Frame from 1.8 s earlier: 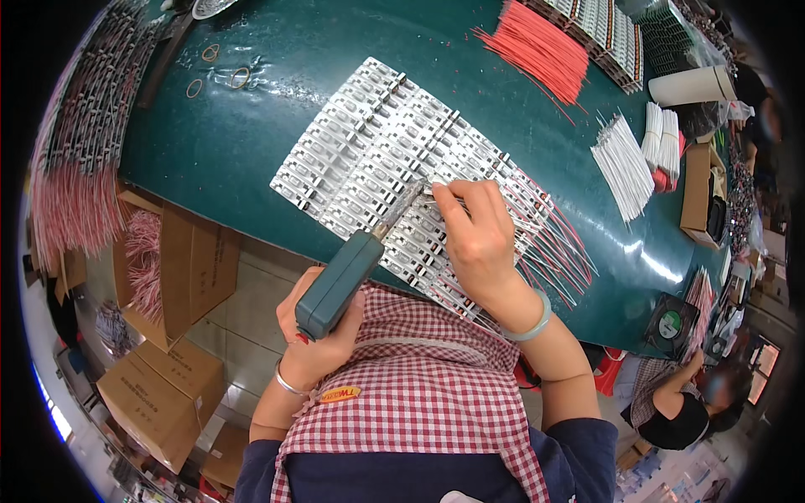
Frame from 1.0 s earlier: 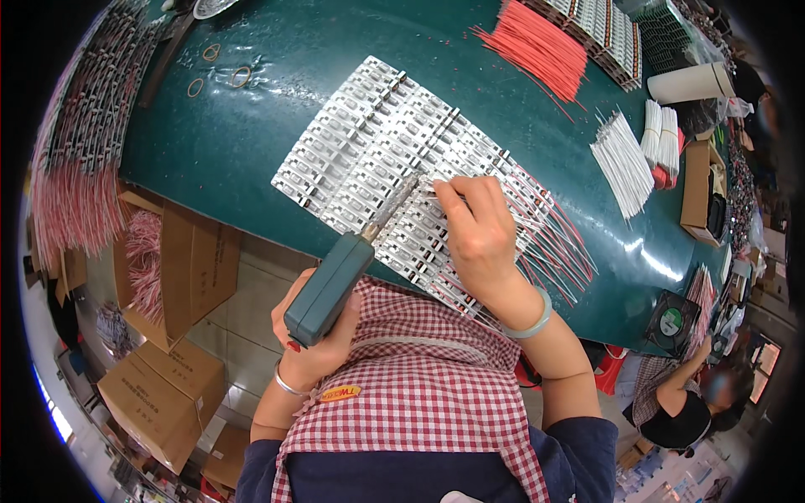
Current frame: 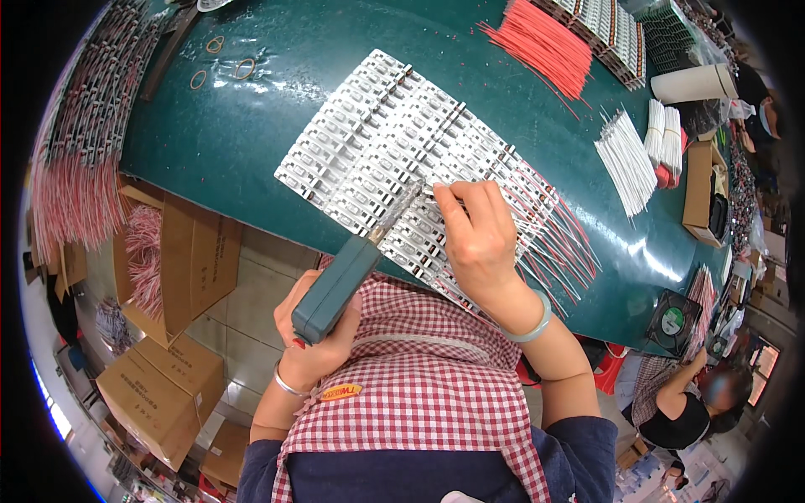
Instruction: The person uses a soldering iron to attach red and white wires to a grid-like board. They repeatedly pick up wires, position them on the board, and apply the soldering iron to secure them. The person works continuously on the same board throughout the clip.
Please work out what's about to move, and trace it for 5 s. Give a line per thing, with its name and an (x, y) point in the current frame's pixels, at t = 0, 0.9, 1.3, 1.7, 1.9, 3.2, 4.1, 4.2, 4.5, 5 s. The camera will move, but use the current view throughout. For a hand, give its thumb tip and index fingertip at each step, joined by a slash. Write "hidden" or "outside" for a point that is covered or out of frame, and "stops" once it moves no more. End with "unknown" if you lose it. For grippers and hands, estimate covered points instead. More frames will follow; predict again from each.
dark green soldering gun: (347, 275) (333, 287) (341, 284) (344, 282) (328, 290) (327, 295) (322, 302) (325, 303) (328, 301) (317, 307)
small bunch of white wires: (440, 192) (435, 202) (434, 202) (433, 204) (433, 202) (423, 210) (418, 219) stops
left hand: (353, 301)/(347, 288) (346, 312)/(336, 293) (349, 311)/(341, 292) (349, 310)/(342, 293) (343, 315)/(334, 297) (341, 321)/(333, 305) (335, 326)/(325, 310) (335, 326)/(328, 311) (337, 325)/(330, 314) (331, 327)/(322, 314)
right hand: (450, 214)/(445, 186) (447, 225)/(440, 198) (447, 223)/(439, 198) (446, 228)/(438, 200) (445, 227)/(437, 199) (439, 232)/(429, 206) (431, 243)/(423, 217) stops

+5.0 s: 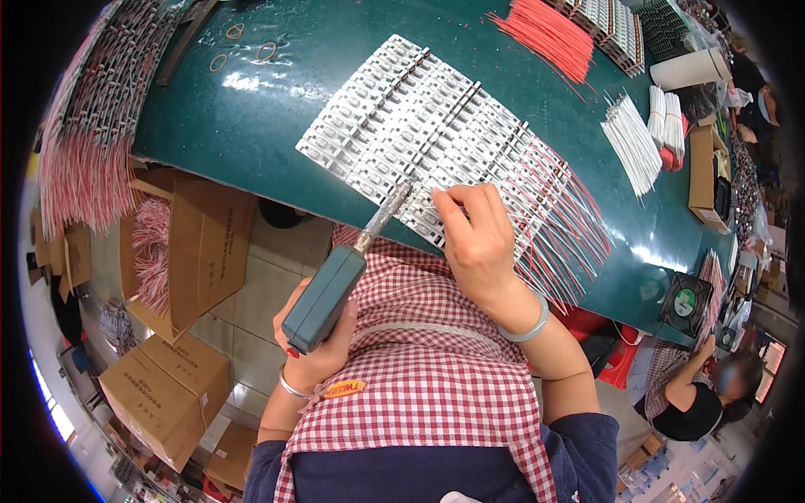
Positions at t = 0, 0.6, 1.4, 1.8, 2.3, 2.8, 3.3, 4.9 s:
dark green soldering gun: (335, 284) (339, 290) (314, 285) (310, 288) (329, 295) (337, 293) (313, 297) (306, 243)
small bunch of white wires: (438, 195) (433, 201) (433, 199) (435, 188) (428, 209) (427, 209) hidden hidden
left hand: (349, 306)/(340, 291) (350, 314)/(344, 298) (341, 311)/(329, 294) (336, 312)/(322, 289) (346, 317)/(338, 303) (348, 315)/(343, 305) (338, 318)/(326, 297) (333, 268)/(311, 243)
right hand: (451, 218)/(443, 190) (444, 223)/(437, 197) (443, 222)/(435, 195) (447, 222)/(434, 191) (433, 219)/(429, 209) (431, 217)/(427, 204) (431, 217)/(427, 204) (534, 41)/(530, 39)

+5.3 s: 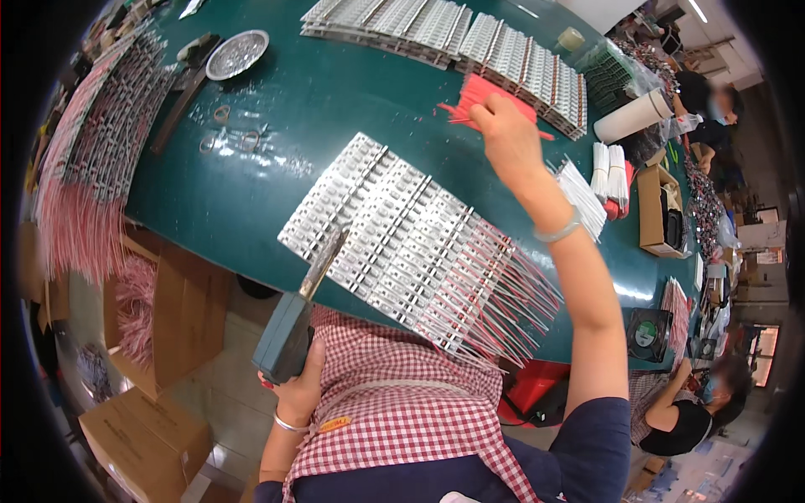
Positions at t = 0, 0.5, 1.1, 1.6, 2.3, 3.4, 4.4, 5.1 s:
dark green soldering gun: (289, 323) (284, 323) (275, 312) (278, 310) (264, 330) (302, 375) (310, 376) (310, 373)
small bunch of red wires: (498, 124) (520, 156) (479, 135) (482, 147) stops
single white wire: hidden hidden hidden (564, 207) (578, 240) (406, 315) stops
left hand: (313, 343)/(297, 322) (309, 346)/(292, 326) (305, 336)/(288, 314) (311, 334)/(288, 307) (303, 355)/(274, 328) (321, 392)/(309, 377) (326, 392)/(316, 380) (326, 389)/(317, 375)
right hand: (485, 123)/(477, 117) (491, 157)/(485, 153) (485, 147)/(477, 135) (561, 212)/(564, 207) (565, 219)/(566, 209) (397, 310)/(400, 309) (395, 310)/(400, 309) unknown

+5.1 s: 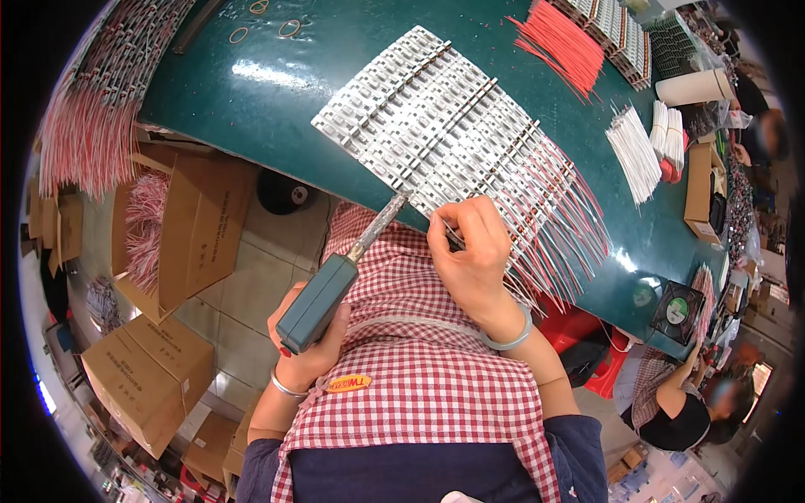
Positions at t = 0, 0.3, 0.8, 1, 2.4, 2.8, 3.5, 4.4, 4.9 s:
dark green soldering gun: (327, 290) (325, 290) (324, 291) (324, 291) (307, 267) (321, 212) (320, 189) (317, 191) (312, 191)
small bunch of red wires: (551, 65) (551, 65) (551, 65) (551, 65) (551, 65) (556, 61) (556, 47) (565, 43) (579, 61)
left hand: (343, 311)/(335, 294) (340, 312)/(332, 295) (341, 312)/(330, 295) (340, 312)/(330, 295) (338, 294)/(323, 261) (349, 243)/(333, 207) (356, 220)/(331, 180) stops

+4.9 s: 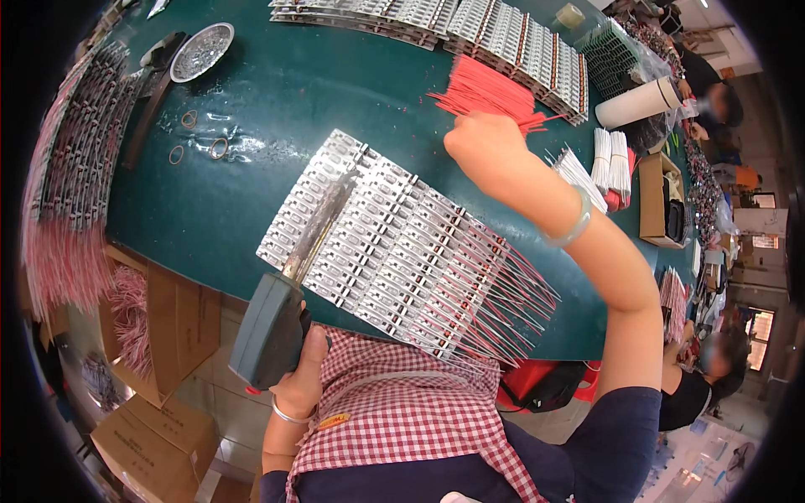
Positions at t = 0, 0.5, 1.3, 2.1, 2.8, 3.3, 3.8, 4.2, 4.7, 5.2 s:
dark green soldering gun: (273, 313) (311, 271) (299, 269) (332, 265) (364, 262) (333, 276) (345, 280) (357, 277) (305, 319) (330, 298)
small bunch of red wires: (506, 126) (466, 206) (508, 153) (466, 209) (468, 210) (467, 210) (465, 217) (464, 216) (466, 217) (461, 226)
left hand: (314, 331)/(286, 303) (345, 306)/(322, 268) (337, 303)/(310, 269) (350, 301)/(333, 269) (376, 290)/(366, 274) (353, 307)/(340, 278) (362, 306)/(351, 288) (369, 304)/(357, 289) (335, 338)/(319, 304) (351, 323)/(337, 301)
right hand: (472, 155)/(464, 153) (451, 209)/(445, 194) (488, 191)/(479, 185) (454, 220)/(447, 200) (454, 219)/(446, 198) (454, 225)/(447, 199) (448, 235)/(443, 208) (447, 235)/(443, 208) (446, 233)/(443, 207) (443, 244)/(440, 216)

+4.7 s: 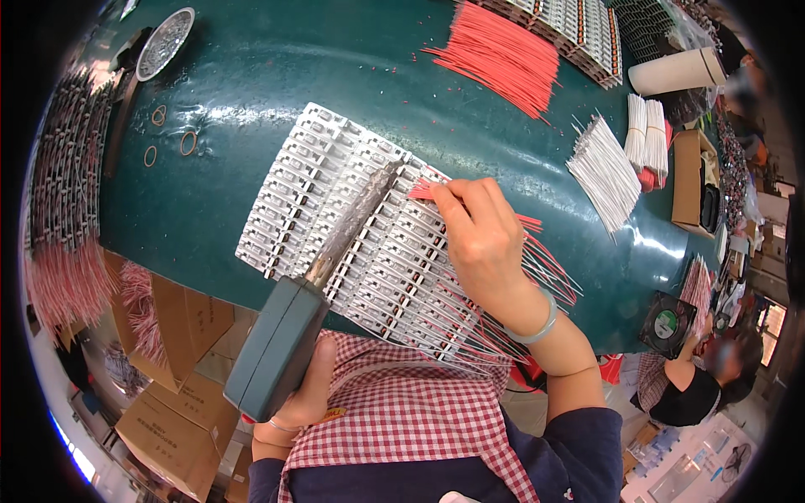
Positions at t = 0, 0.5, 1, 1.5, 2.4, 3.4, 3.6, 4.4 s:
dark green soldering gun: (287, 327) (314, 300) (334, 290) (315, 301) (325, 302) (310, 311) (315, 312) (307, 318)
small bunch of red wires: (469, 202) (464, 213) (462, 214) (462, 214) (459, 222) (452, 233) stops
left hand: (322, 343)/(299, 311) (339, 326)/(322, 304) (349, 315)/(338, 301) (340, 326)/(325, 308) (343, 325)/(330, 309) (332, 333)/(317, 314) (335, 335)/(320, 316) (330, 339)/(315, 321)
right hand: (449, 217)/(444, 187) (445, 230)/(440, 198) (441, 228)/(436, 198) (439, 228)/(435, 198) (436, 239)/(430, 209) (433, 250)/(426, 219) stops

